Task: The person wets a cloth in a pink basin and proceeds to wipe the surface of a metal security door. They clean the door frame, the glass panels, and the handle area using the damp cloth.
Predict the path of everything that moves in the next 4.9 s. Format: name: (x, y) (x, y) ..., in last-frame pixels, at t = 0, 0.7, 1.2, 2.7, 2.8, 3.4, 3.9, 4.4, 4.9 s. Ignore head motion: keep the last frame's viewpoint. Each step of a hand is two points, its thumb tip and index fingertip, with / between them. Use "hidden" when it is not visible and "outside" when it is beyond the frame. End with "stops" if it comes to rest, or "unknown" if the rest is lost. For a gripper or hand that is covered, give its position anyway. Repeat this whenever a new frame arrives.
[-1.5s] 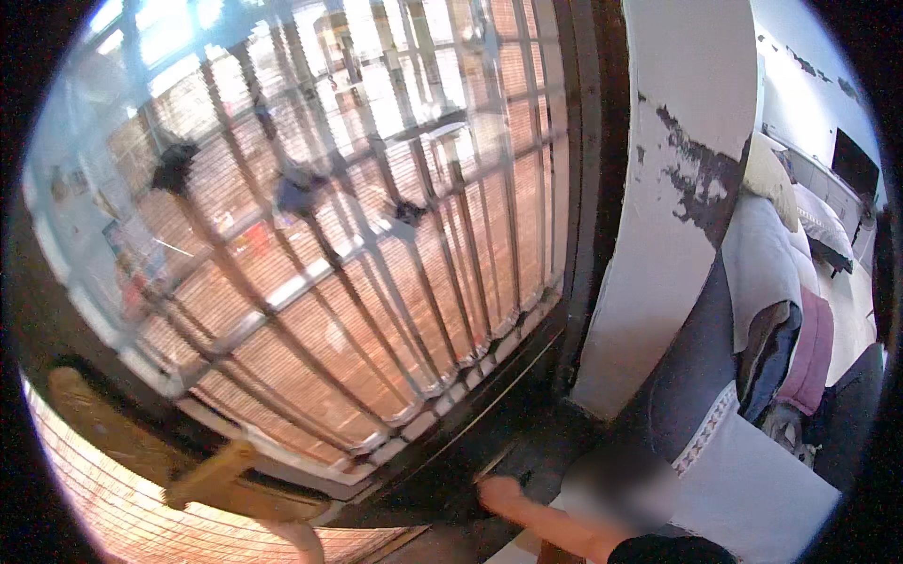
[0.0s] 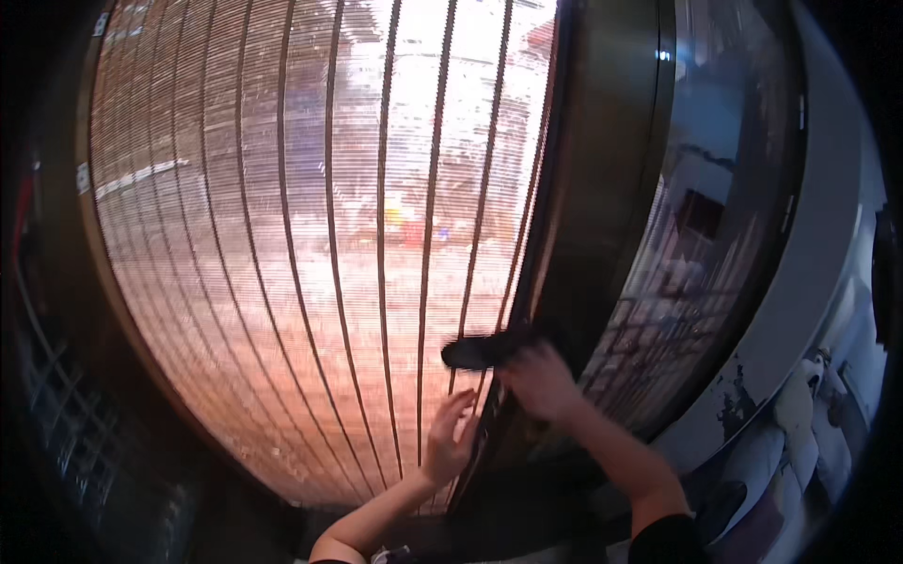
dark cleaning cloth: (487, 350) (499, 364) (512, 320) (548, 289) (544, 294) (535, 364) (519, 384) (476, 433) (454, 465)
left hand: (476, 420)/(474, 398) (491, 355)/(510, 327) (512, 321)/(525, 268) (551, 306)/(587, 283) (545, 323)/(586, 296) (524, 378)/(555, 348) (515, 393)/(537, 366) (473, 433)/(487, 425) (462, 464)/(473, 459)
right hand: (517, 385)/(501, 370) (530, 401)/(536, 377) (491, 371)/(510, 341) (512, 314)/(533, 273) (510, 301)/(535, 255) (526, 272)/(566, 236) (516, 263)/(556, 222) (532, 360)/(576, 348) outside

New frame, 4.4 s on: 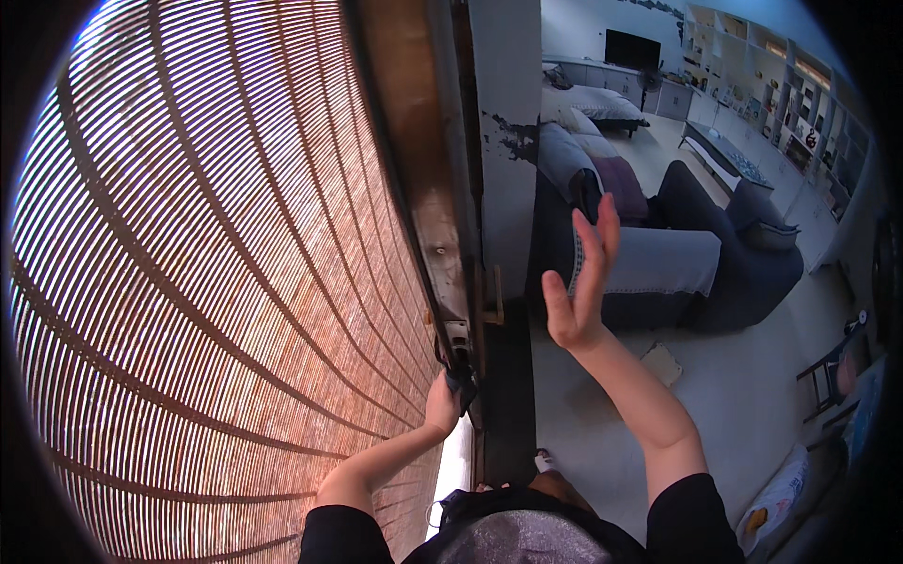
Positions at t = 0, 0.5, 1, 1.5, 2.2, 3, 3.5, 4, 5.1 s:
dark cleaning cloth: (461, 384) (483, 414) (580, 363) (665, 330) (770, 380) (819, 380) (825, 470) hidden (763, 553)
left hand: (460, 387)/(455, 370) (486, 406)/(477, 394) (582, 357)/(579, 341) (662, 331)/(666, 319) (768, 374)/(773, 371) (818, 376)/(820, 379) (827, 461)/(828, 470) unknown
right hand: (549, 273)/(576, 216) (656, 354)/(661, 338) (708, 434)/(711, 426) (714, 455)/(721, 450) (734, 517)/(737, 520) (790, 520)/(793, 529) unknown

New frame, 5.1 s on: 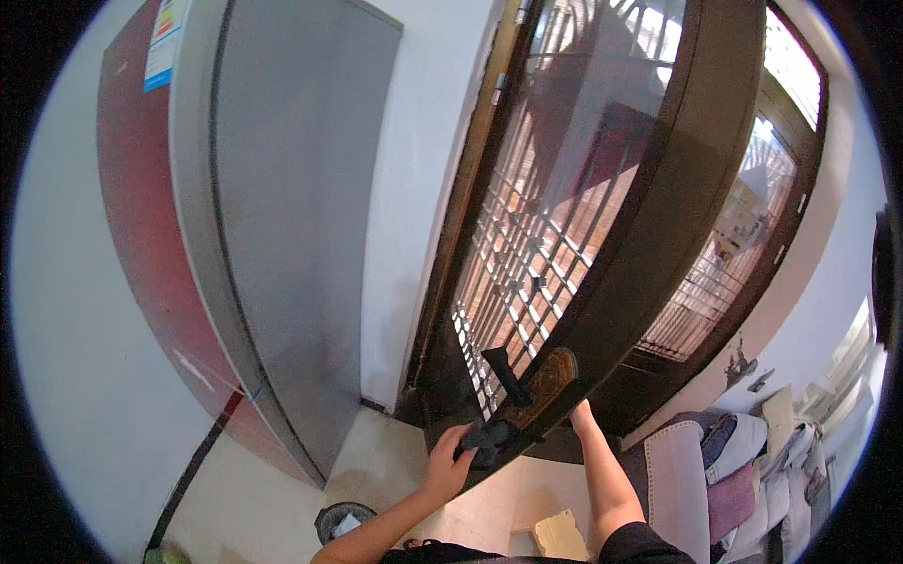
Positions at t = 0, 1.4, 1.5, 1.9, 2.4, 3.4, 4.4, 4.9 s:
dark cleaning cloth: (487, 441) (464, 386) (464, 387) (454, 383) (453, 384) (423, 377) (420, 388) (451, 391)
bronze door leaf with black-wrapped handle: (557, 254) (542, 231) (537, 231) (533, 251) stops
left hand: (472, 449)/(470, 425) (460, 387)/(457, 376) (459, 386)/(457, 374) (451, 383)/(448, 372) (452, 380)/(448, 371) (421, 374)/(423, 369) (418, 385)/(417, 378) (447, 390)/(446, 383)
right hand: (565, 386)/(557, 379) (600, 357)/(624, 349) (599, 353)/(625, 346) (590, 387)/(603, 382) (581, 496)/(586, 493) (556, 505)/(562, 502) (527, 473)/(529, 468) (546, 459)/(548, 454)

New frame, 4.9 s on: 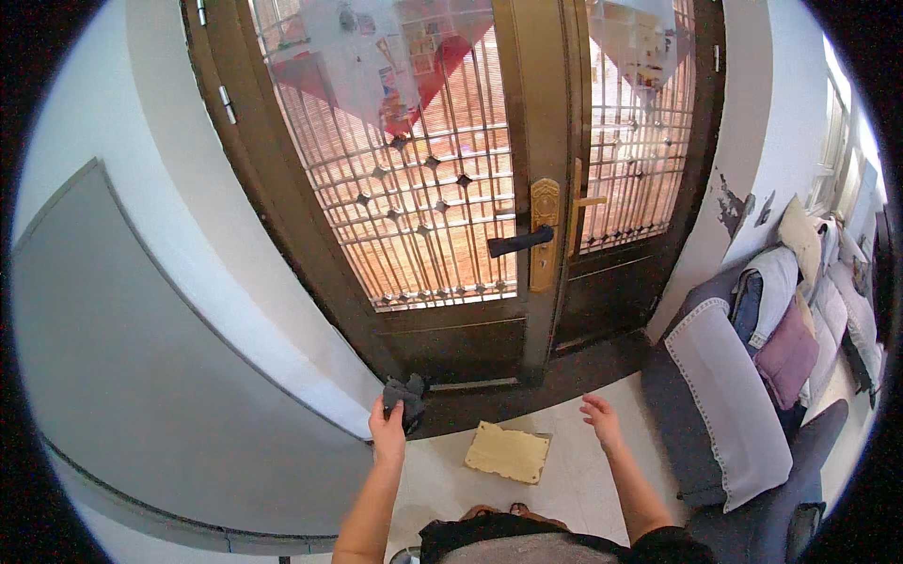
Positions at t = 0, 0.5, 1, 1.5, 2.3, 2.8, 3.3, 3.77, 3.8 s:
dark cleaning cloth: (405, 400) (399, 411) (415, 405) (415, 399) (456, 342) (513, 353) (507, 332) (393, 174) (384, 166)
left hand: (398, 402)/(394, 393) (394, 407)/(390, 399) (410, 404)/(402, 394) (412, 396)/(405, 386) (449, 339)/(440, 324) (497, 364)/(500, 337) (496, 339)/(505, 314) (365, 180)/(369, 176) (359, 169)/(364, 166)
right hand: (584, 407)/(583, 397) (579, 395)/(575, 387) (593, 403)/(589, 397) (584, 401)/(579, 394) (617, 415)/(613, 407) (564, 371)/(553, 358) (520, 317)/(514, 312) (427, 157)/(430, 138) (420, 152)/(422, 130)

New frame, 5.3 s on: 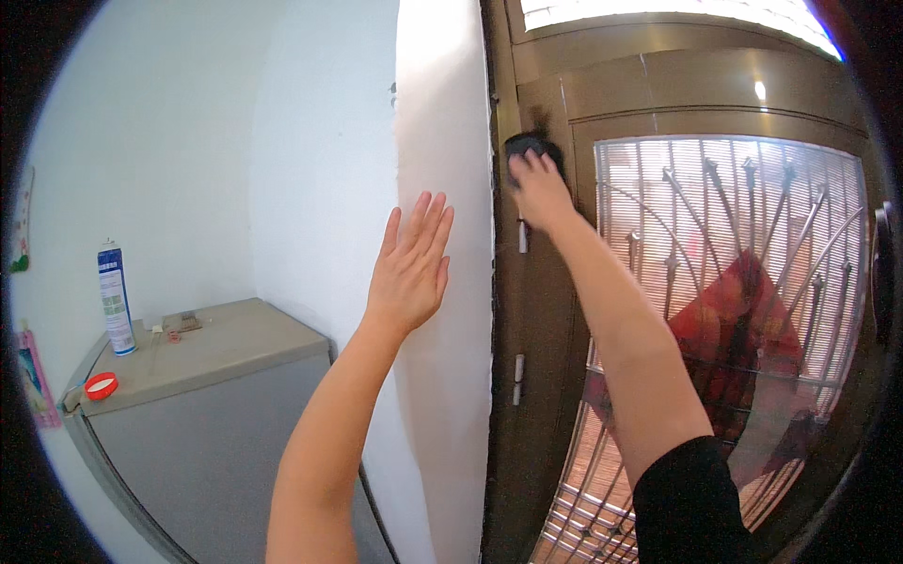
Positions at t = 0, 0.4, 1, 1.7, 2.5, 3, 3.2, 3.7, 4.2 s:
dark cleaning cloth: (532, 155) (520, 254) (522, 236) (535, 194) (513, 129) (538, 78) (514, 108) (742, 58) (705, 74)
right hand: (515, 181)/(523, 149) (519, 295)/(516, 277) (555, 272)/(532, 262) (552, 224)/(550, 201) (525, 160)/(512, 141) (538, 116)/(530, 95) (521, 142)/(507, 125) (733, 88)/(729, 61) (710, 117)/(700, 94)

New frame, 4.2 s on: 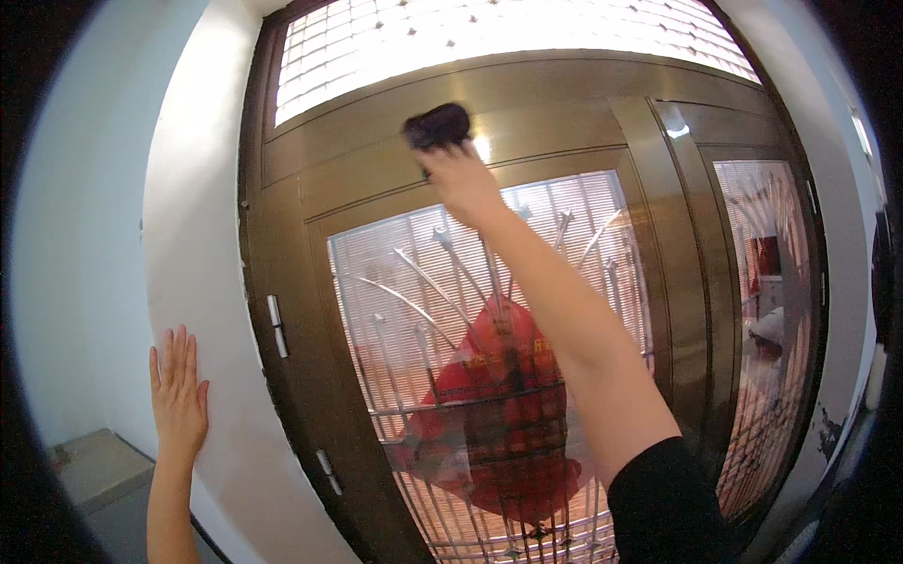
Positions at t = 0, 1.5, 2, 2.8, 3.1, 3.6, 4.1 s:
dark cleaning cloth: (437, 130) (681, 242) (687, 241) (636, 211) (567, 257) (585, 336) (481, 497)
right hand: (444, 173)/(433, 152) (663, 274)/(666, 241) (671, 267)/(674, 235) (618, 251)/(614, 220) (565, 318)/(556, 289) (594, 363)/(586, 346) (518, 502)/(498, 496)

